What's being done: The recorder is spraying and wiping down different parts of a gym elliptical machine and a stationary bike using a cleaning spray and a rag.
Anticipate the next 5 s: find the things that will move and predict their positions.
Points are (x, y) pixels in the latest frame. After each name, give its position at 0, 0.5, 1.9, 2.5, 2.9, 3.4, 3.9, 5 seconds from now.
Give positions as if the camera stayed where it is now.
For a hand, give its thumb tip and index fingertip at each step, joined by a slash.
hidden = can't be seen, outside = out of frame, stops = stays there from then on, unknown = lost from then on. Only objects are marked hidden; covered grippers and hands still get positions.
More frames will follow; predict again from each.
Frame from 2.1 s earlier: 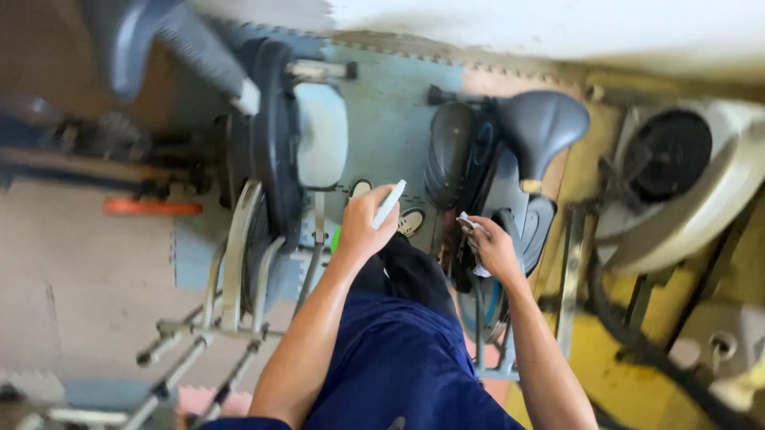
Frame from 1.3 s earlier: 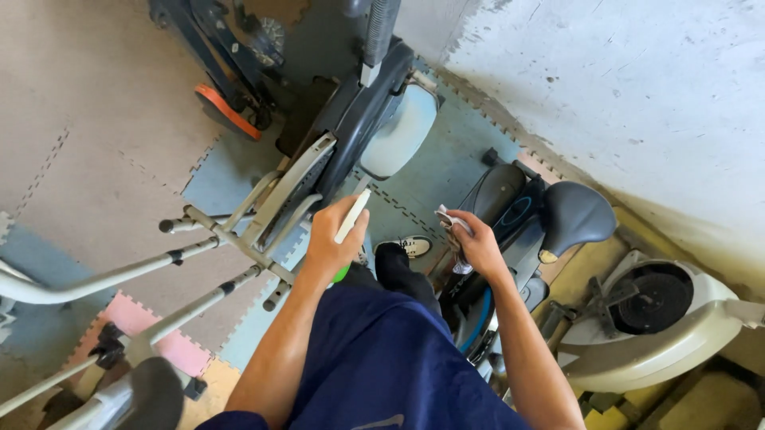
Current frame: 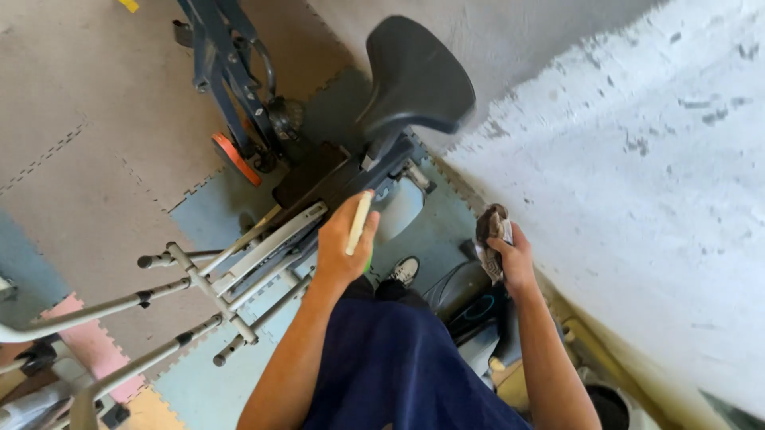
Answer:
green spray bottle with white nozzle: (361, 239) (357, 182) (407, 167) (401, 171) (383, 180) (385, 174) (393, 170) (386, 184)
whitish cleaning rag: (493, 239) (452, 143) (413, 72) (426, 69) (424, 68) (400, 71) (397, 30) (423, 60)
left hand: (375, 212)/(368, 191) (382, 146)/(381, 140) (412, 130)/(403, 117) (412, 136)/(404, 120) (391, 147)/(384, 131) (392, 141)/(386, 126) (400, 138)/(393, 122) (389, 151)/(380, 136)
right hand: (490, 243)/(490, 225) (442, 149)/(459, 128) (411, 97)/(392, 84) (453, 71)/(445, 31) (414, 106)/(393, 86) (387, 99)/(379, 95) (395, 31)/(386, 17) (421, 86)/(402, 80)

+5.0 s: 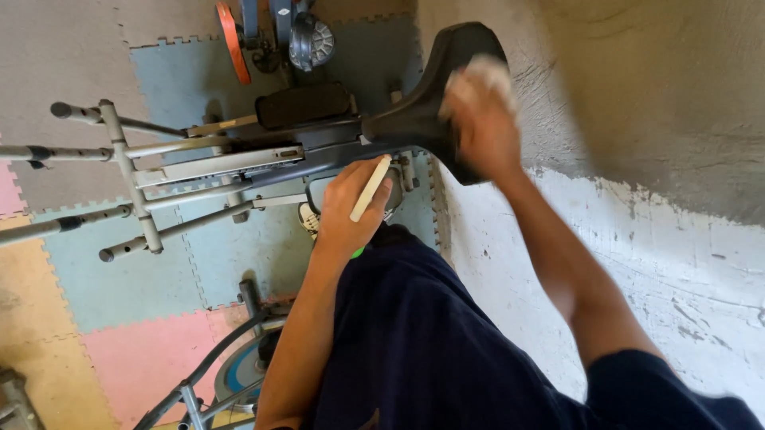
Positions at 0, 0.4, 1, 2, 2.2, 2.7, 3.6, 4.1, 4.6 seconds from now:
green spray bottle with white nozzle: (363, 213) (338, 216) (292, 214) (386, 185) (421, 170) (431, 177) (419, 174) (404, 186) (337, 221)
whitish cleaning rag: (480, 90) (400, 101) (438, 73) (475, 147) (519, 137) (466, 50) (479, 48) (488, 151) (388, 111)
left hand: (387, 180)/(387, 156) (364, 183)/(364, 159) (324, 185)/(330, 163) (414, 157)/(420, 133) (450, 142)/(456, 115) (462, 147)/(455, 115) (447, 152)/(451, 113) (425, 158)/(426, 127) (356, 187)/(354, 160)
right hand: (461, 114)/(446, 94) (368, 103)/(375, 110) (422, 88)/(419, 72) (471, 171)/(455, 136) (511, 150)/(523, 111) (464, 25)/(466, 26) (483, 19)/(482, 13) (459, 174)/(465, 141) (359, 108)/(371, 111)

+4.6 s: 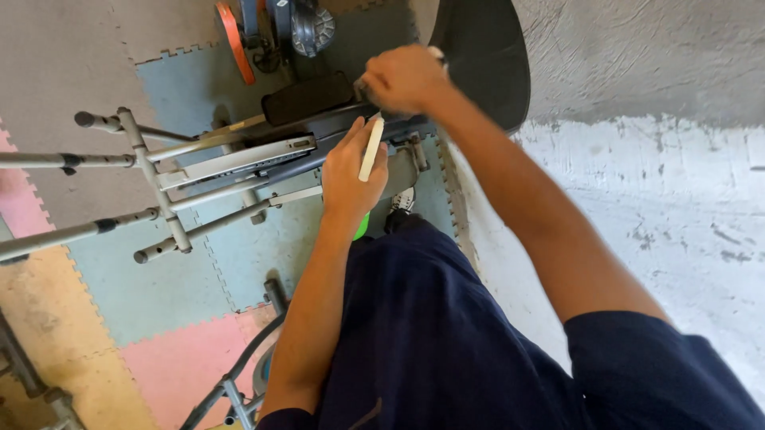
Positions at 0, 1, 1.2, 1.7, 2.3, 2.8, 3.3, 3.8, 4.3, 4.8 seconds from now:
green spray bottle with white nozzle: (365, 182) (388, 177) (395, 173) (387, 184) (334, 213) (316, 190) (319, 190) (324, 191) (317, 195) (311, 216)
whitish cleaning rag: (400, 74) (444, 53) (454, 48) (430, 31) (403, 72) (372, 156) (331, 126) (326, 142) (350, 140) (285, 177)
left hand: (381, 145)/(376, 118) (411, 144)/(409, 118) (419, 138)/(418, 113) (396, 146)/(392, 140) (342, 178)/(341, 177) (326, 163)/(323, 151) (317, 168)/(311, 159) (320, 175)/(312, 167) (315, 178)/(307, 172) (302, 202)/(295, 198)

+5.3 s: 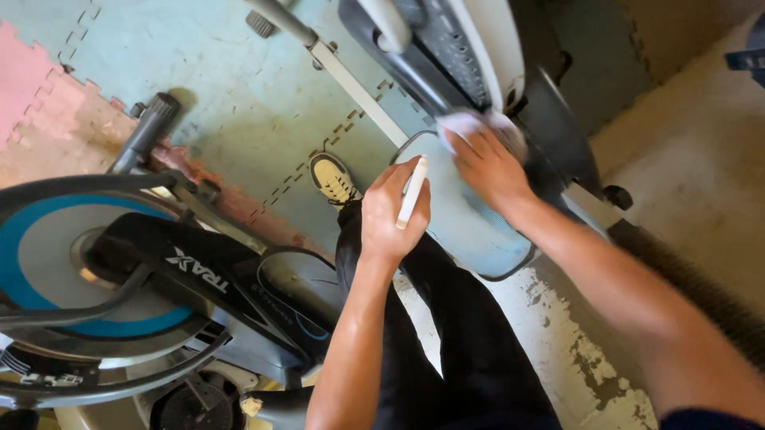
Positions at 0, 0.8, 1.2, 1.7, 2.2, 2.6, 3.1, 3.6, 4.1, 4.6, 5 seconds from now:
green spray bottle with white nozzle: (402, 211) (407, 216) (461, 226) (514, 229) (515, 194) (508, 175) (517, 174) (534, 202) (534, 235) (541, 274) (525, 272)
whitish cleaning rag: (480, 135) (435, 84) (526, 144) (552, 154) (583, 118) (529, 33) (590, 94) (557, 184) (547, 209) (545, 202) (543, 196)
left hand: (421, 182)/(420, 156) (425, 186)/(423, 162) (483, 199)/(484, 175) (538, 201)/(541, 179) (542, 172)/(549, 148) (535, 153)/(542, 130) (548, 153)/(554, 132) (562, 181)/(570, 161) (563, 224)/(574, 204) (569, 264)/(577, 245) (549, 252)/(553, 238)
right hand: (464, 161)/(454, 143) (430, 119)/(429, 108) (497, 168)/(496, 145) (534, 177)/(534, 157) (552, 128)/(569, 96) (535, 25)/(534, 6) (558, 109)/(578, 73) (532, 215)/(554, 178) (548, 209)/(554, 205) (559, 230)/(562, 223) (533, 218)/(544, 203)

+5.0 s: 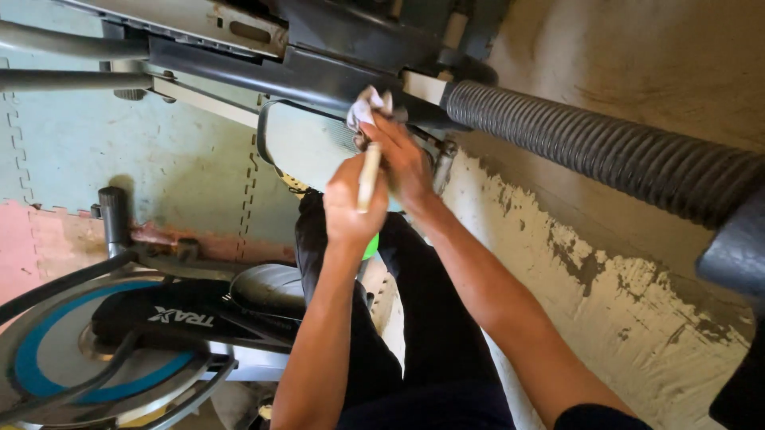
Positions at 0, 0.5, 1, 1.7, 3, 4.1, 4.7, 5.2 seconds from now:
green spray bottle with white nozzle: (366, 205) (328, 196) (319, 186) (285, 163) (273, 143) (297, 214) (268, 183) (258, 195)
whitish cleaning rag: (374, 116) (440, 130) (405, 126) (379, 16) (407, 26) (304, 107) (326, 114) (277, 76)
left hand: (381, 174)/(378, 157) (338, 161)/(332, 140) (329, 149)/(323, 128) (299, 131)/(295, 106) (291, 111)/(290, 84) (300, 180)/(294, 163) (268, 148)/(266, 139) (250, 165)/(236, 147)
right hand: (382, 142)/(376, 122) (442, 136)/(446, 108) (408, 124)/(403, 107) outside (392, 61)/(410, 11) (309, 126)/(297, 105) (337, 145)/(318, 132) (305, 115)/(270, 106)

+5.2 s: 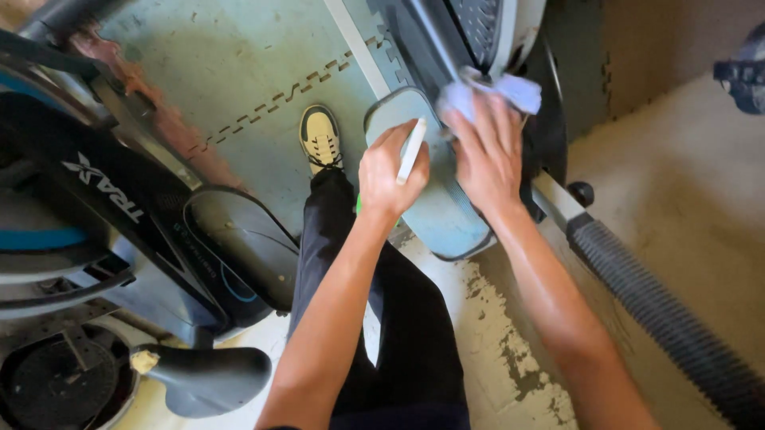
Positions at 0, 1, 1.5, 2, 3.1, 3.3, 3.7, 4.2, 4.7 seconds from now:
green spray bottle with white nozzle: (396, 172) (319, 136) (308, 162) (301, 158) (289, 146) (285, 147) (291, 149) (313, 153) (372, 173)
whitish cleaning rag: (488, 99) (430, 56) (445, 96) (413, 29) (408, 19) (421, 39) (468, 131) (416, 36) (430, 196)
left hand: (419, 146)/(417, 120) (340, 102)/(337, 76) (325, 127)/(321, 103) (318, 129)/(312, 104) (303, 112)/(297, 89) (300, 117)/(293, 94) (308, 114)/(303, 92) (334, 124)/(329, 100) (390, 138)/(388, 131)
right hand: (469, 140)/(459, 112) (429, 92)/(431, 83) (447, 115)/(436, 89) (414, 63)/(416, 57) (408, 53)/(407, 45) (423, 76)/(423, 68) (470, 154)/(471, 148) (418, 73)/(416, 58) (424, 182)/(429, 189)

